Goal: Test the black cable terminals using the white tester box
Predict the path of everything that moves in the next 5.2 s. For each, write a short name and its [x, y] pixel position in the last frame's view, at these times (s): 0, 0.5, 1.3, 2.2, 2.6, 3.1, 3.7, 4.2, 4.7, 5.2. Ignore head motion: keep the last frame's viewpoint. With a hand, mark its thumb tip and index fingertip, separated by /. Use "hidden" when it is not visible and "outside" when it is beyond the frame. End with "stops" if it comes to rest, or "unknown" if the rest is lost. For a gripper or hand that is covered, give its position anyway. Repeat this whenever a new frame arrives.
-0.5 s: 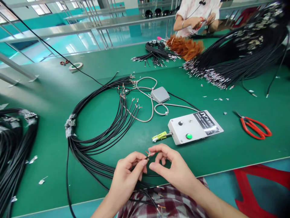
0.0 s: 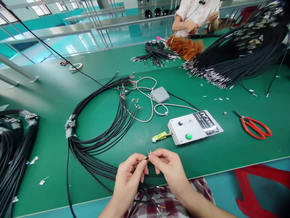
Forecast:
black cable: [146, 159] [149, 159] [152, 159] [144, 149] [147, 142] [147, 141] [147, 140] [138, 143] [119, 111] hidden
black cable: [152, 176] [152, 176] [152, 176] [152, 176] [152, 176] [152, 176] [152, 176] [152, 176] [157, 171] [162, 167]
left hand: [148, 159]/[148, 165] [147, 161]/[151, 167] [152, 160]/[156, 163] [148, 145]/[150, 151] [149, 140]/[151, 146] [150, 137]/[152, 143] [149, 139]/[151, 144] [141, 144]/[140, 148] [128, 118]/[124, 111] [162, 166]/[165, 172]
right hand: [148, 158]/[150, 160] [153, 156]/[151, 160] [156, 159]/[156, 166] [166, 137]/[163, 135] [166, 134]/[165, 138] [163, 139]/[163, 135] [193, 145]/[190, 147] [187, 169]/[179, 169] [180, 162]/[174, 163] [186, 161]/[178, 161]

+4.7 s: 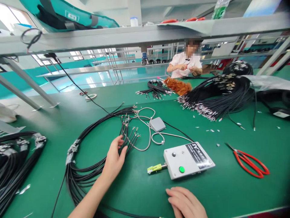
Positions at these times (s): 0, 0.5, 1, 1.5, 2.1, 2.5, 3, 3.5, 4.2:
black cable: [151, 209] [156, 203] [152, 197] [147, 187] [148, 187] [150, 190] [148, 188] [140, 174] [144, 167]
left hand: [128, 145]/[126, 138] [156, 203]/[159, 212] [155, 197]/[155, 206] [153, 187]/[149, 195] [155, 188]/[151, 193] [153, 184]/[151, 190] [149, 185]/[149, 192] [143, 171]/[143, 178] [147, 166]/[146, 173]
right hand: [176, 199]/[169, 199] [180, 198]/[172, 197] [164, 199]/[159, 190] [159, 205]/[152, 191] [152, 186]/[152, 194] [152, 190]/[155, 200] [155, 193]/[153, 187] [159, 169]/[156, 165] [159, 164]/[160, 170]

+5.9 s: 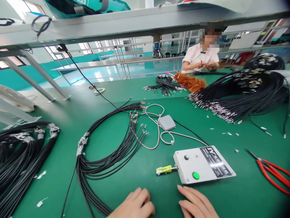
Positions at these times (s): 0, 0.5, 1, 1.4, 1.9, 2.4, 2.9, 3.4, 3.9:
black cable: hidden outside outside [156, 195] [157, 193] [156, 192] [157, 193] [154, 193] [157, 197]
left hand: [150, 215]/[152, 215] outside outside [158, 195]/[160, 207] [158, 193]/[160, 207] [158, 192]/[159, 205] [158, 197]/[164, 195] [158, 187]/[153, 194] [154, 193]/[159, 201]

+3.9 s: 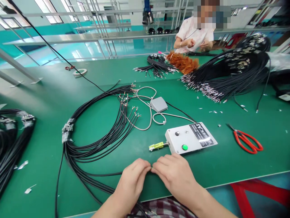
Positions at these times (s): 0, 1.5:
black cable: [150, 168] [145, 148]
left hand: [146, 166]/[151, 171] [148, 145]/[147, 150]
right hand: [154, 164]/[158, 171] [192, 159]/[188, 159]

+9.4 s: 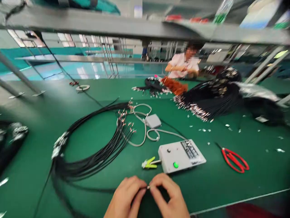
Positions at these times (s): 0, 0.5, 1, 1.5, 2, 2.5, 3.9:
black cable: [145, 188] [142, 192] [143, 191] [144, 192] [144, 192] [145, 193] [140, 193]
left hand: [146, 194]/[149, 195] [144, 191]/[145, 201] [143, 191]/[145, 198] [143, 193]/[145, 200] [144, 193]/[144, 201] [143, 196]/[147, 200] [141, 193]/[141, 202]
right hand: [151, 189]/[149, 195] [154, 181]/[150, 188] [149, 198]/[149, 200] [153, 187]/[152, 191] [155, 186]/[152, 191] [151, 193]/[151, 200] [147, 187]/[145, 192]

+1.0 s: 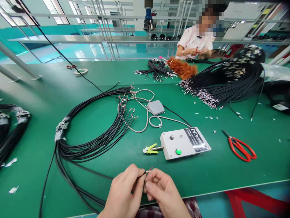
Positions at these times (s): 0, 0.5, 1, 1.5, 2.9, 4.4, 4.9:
black cable: [143, 174] [144, 174] [144, 175] [145, 176] [140, 176] [144, 169] [143, 167]
left hand: [142, 174]/[145, 180] [143, 175]/[145, 181] [144, 175]/[144, 183] [143, 178]/[147, 181] [141, 175]/[141, 183] [147, 165]/[143, 170] [142, 168]/[143, 174]
right hand: [149, 181]/[149, 181] [153, 171]/[152, 174] [155, 171]/[152, 174] [151, 176]/[151, 181] [147, 171]/[145, 174] [145, 166]/[146, 174] [150, 167]/[148, 172]

